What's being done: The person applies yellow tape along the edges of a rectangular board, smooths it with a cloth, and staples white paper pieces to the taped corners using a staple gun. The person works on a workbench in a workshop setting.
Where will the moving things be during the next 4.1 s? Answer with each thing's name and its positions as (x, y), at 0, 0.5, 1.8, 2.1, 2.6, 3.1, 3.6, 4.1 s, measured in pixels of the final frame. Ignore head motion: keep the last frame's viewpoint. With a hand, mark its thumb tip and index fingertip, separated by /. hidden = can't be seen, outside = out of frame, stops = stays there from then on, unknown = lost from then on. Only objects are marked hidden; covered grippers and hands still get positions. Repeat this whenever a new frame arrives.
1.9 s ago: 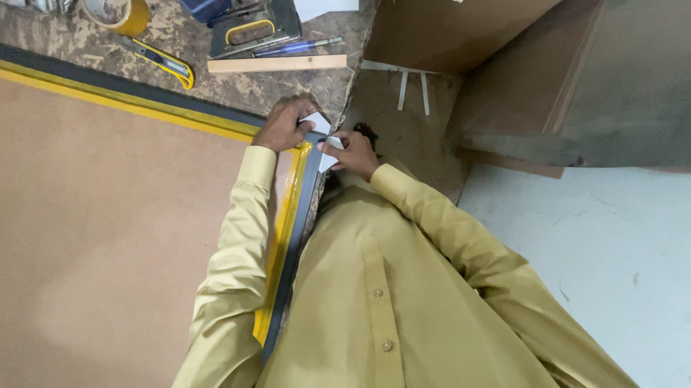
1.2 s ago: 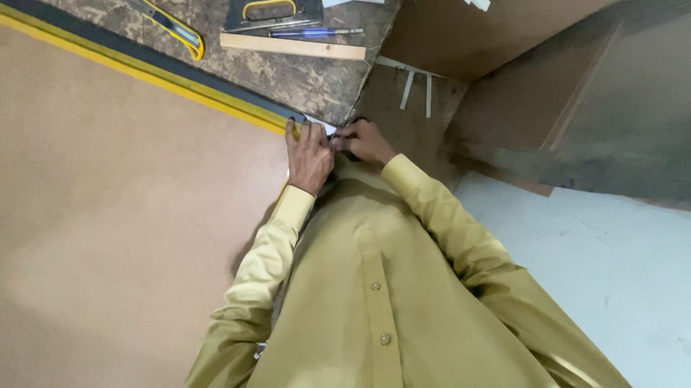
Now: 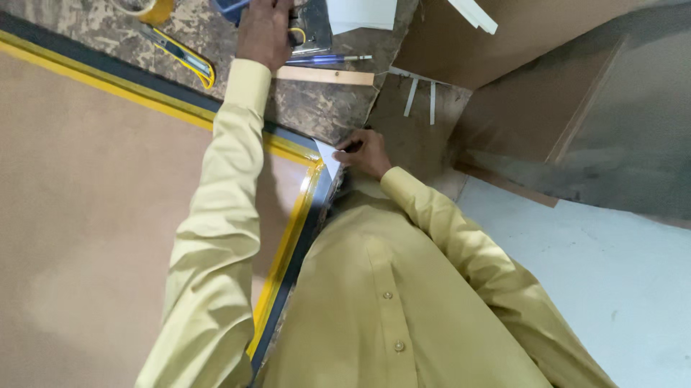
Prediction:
metal staple gun with yellow-trimmed grip: (307, 30) (305, 53) (295, 150) (295, 150) (273, 130) (231, 179) (238, 173) (262, 171)
left hand: (284, 30)/outside (286, 52)/(291, 26) (303, 167)/(278, 146) (298, 162)/(278, 146) (278, 140)/(264, 123) (242, 187)/(224, 181) (237, 183)/(226, 183) (269, 178)/(251, 158)
right hand: (335, 154)/(341, 149) (330, 154)/(336, 151) (325, 151)/(329, 148) (325, 151)/(329, 148) (326, 145)/(331, 142) (332, 139)/(336, 135) (329, 143)/(333, 140) (326, 145)/(330, 142)

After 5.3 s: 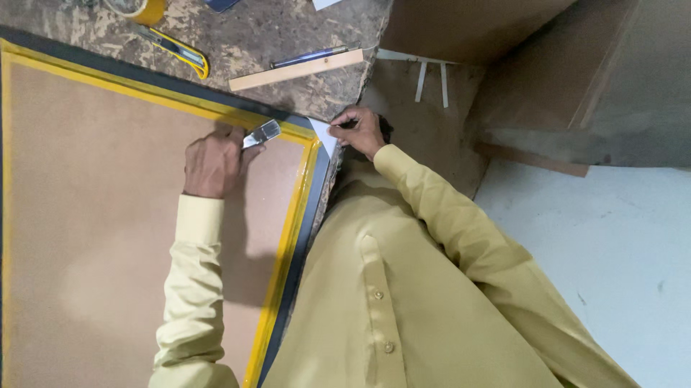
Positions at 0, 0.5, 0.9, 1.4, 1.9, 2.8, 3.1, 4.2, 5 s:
metal staple gun with yellow-trimmed grip: (255, 137) (266, 165) (303, 142) (340, 192) (352, 179) (348, 221) (331, 231) (198, 231) (200, 218)
white notched paper piece: hidden hidden hidden hidden hidden hidden hidden outside (198, 127)
left hand: (262, 148)/(241, 141) (274, 171)/(257, 155) (318, 181)/(312, 149) (272, 217)/(272, 216) (179, 237)/(187, 243) (297, 311)/(325, 234) (298, 288)/(306, 238) (210, 236)/(186, 226) (189, 196)/(145, 190)
right hand: (329, 128)/(334, 126) (327, 126)/(337, 119) (331, 158)/(332, 123) (369, 200)/(368, 178) (392, 187)/(392, 162) (376, 201)/(367, 187) (359, 221)/(337, 206) outside (204, 87)/(196, 80)

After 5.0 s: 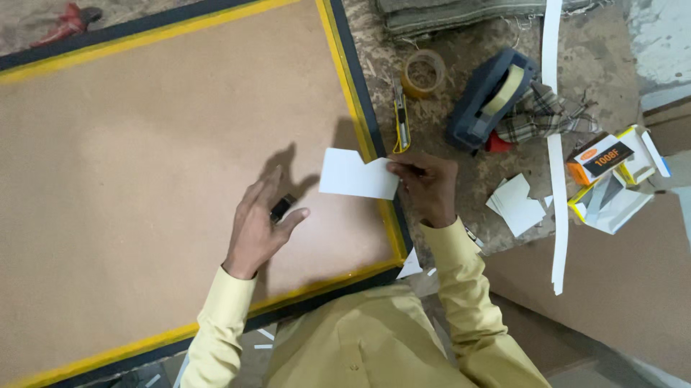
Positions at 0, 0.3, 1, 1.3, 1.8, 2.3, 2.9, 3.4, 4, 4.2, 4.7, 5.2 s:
white notched paper piece: (358, 176) (343, 102) outside outside outside (326, 0) outside outside (361, 11) outside outside outside
white notched paper piece: (358, 176) (342, 97) outside outside outside outside outside outside (211, 133) stops
left hand: (304, 209)/(285, 171) (317, 90)/(313, 92) outside outside outside (323, 15)/outside (319, 13)/outside outside (269, 99)/(278, 84) outside outside outside
right hand: (395, 168)/(397, 160) (365, 87)/(369, 84) (341, 4)/outside (340, 4)/(345, 2) (322, 23)/(329, 2) (336, 11)/(330, 1) outside outside (382, 13)/outside outside outside (337, 7)/outside

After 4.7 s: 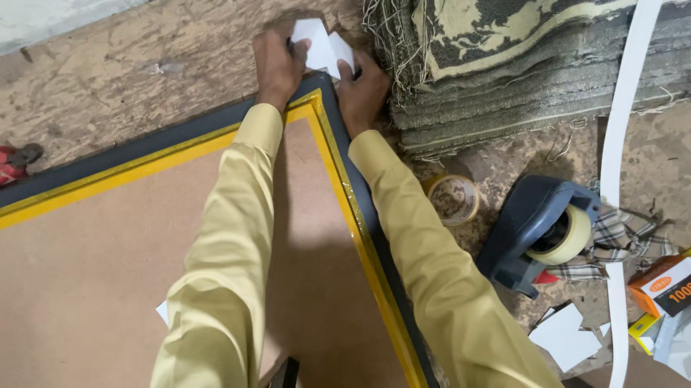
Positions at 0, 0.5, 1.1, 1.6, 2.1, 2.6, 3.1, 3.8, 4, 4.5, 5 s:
metal staple gun with yellow-trimmed grip: (284, 374) (284, 374) (284, 374) (284, 374) (284, 374) outside (261, 118) (287, 87) (278, 83) outside outside
white notched paper piece: (323, 50) (321, 66) (314, 73) (324, 86) (316, 89) (317, 84) (317, 88) (328, 99) (324, 93) (306, 81) (306, 81)
white notched paper piece: (163, 311) (163, 311) (163, 311) (163, 311) (163, 311) (163, 311) (163, 311) (163, 311) (163, 311) (191, 309) outside
left hand: (308, 33)/(293, 10) (302, 69)/(298, 50) (301, 63)/(294, 55) (325, 107)/(316, 75) (313, 218)/(290, 137) outside/(248, 386) (255, 133)/(232, 115) (258, 120)/(245, 103) (257, 117)/(246, 95) outside outside
right hand: (339, 61)/(348, 50) (336, 88)/(339, 78) (317, 107)/(324, 90) (340, 93)/(324, 80) (311, 64)/(324, 58) (315, 69)/(325, 61) (312, 71)/(319, 63) (325, 69)/(323, 82) (322, 74)/(325, 83) (239, 266)/(203, 227) (307, 378)/(306, 365)

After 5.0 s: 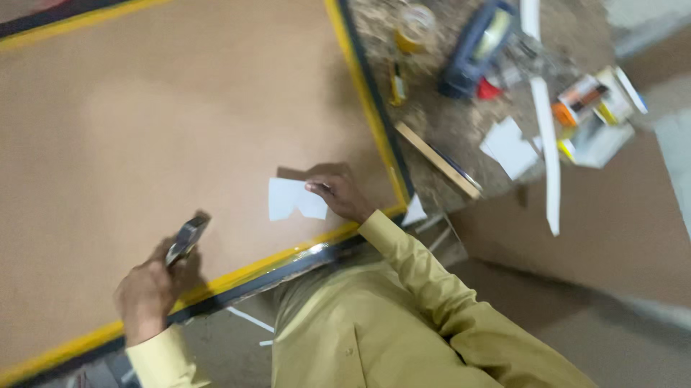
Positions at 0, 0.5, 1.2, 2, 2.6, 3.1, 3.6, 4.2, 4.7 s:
metal staple gun with yellow-trimmed grip: (185, 241) (179, 231) (172, 245) (172, 245) (172, 245) (172, 245) (148, 243) outside outside
white notched paper piece: (296, 198) (488, 212) (500, 220) (518, 232) (512, 242) (382, 262) (182, 262) outside outside
white notched paper piece: hidden hidden (500, 143) (493, 192) (497, 201) (338, 232) (144, 372) outside outside
left hand: (184, 257)/(170, 239) (178, 238)/(147, 218) (324, 264)/(317, 248) (489, 194)/(482, 181) (482, 186)/(477, 174) (327, 244)/(320, 240) (124, 386)/(140, 378) outside outside
right hand: (311, 184)/(309, 181) (493, 185)/(490, 192) (505, 126)/(516, 120) (504, 178)/(505, 174) (506, 197)/(509, 196) (350, 220)/(341, 204) (175, 220)/(155, 197) outside outside

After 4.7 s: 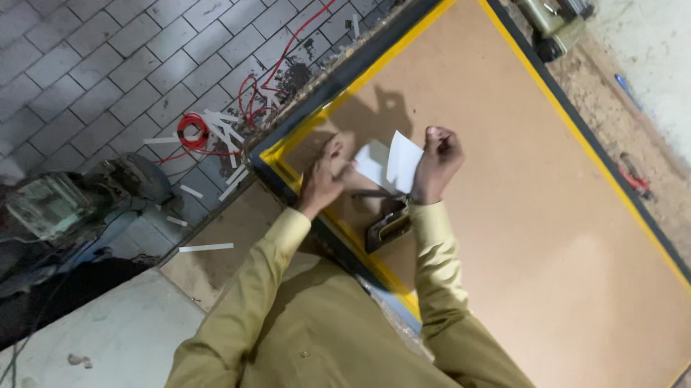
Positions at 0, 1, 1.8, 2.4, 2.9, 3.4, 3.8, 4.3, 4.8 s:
white notched paper piece: (404, 162) (236, 151) (237, 156) (237, 154) (252, 163) (256, 163) (257, 163) (266, 164) (270, 161)
white notched paper piece: (373, 164) (405, 160) stops
left hand: (351, 167)/(341, 141) (229, 152)/(219, 146) (236, 156)/(226, 148) (236, 152)/(223, 142) (256, 161)/(235, 151) (262, 166)/(252, 168) (267, 168)/(261, 174) (286, 182)/(272, 168) (275, 172)/(256, 149)
right hand: (433, 132)/(427, 136) (238, 142)/(232, 123) (236, 150)/(231, 139) (237, 146)/(238, 135) (256, 149)/(245, 140) (261, 147)/(252, 141) (261, 146)/(260, 139) (266, 163)/(257, 155) (283, 177)/(272, 167)

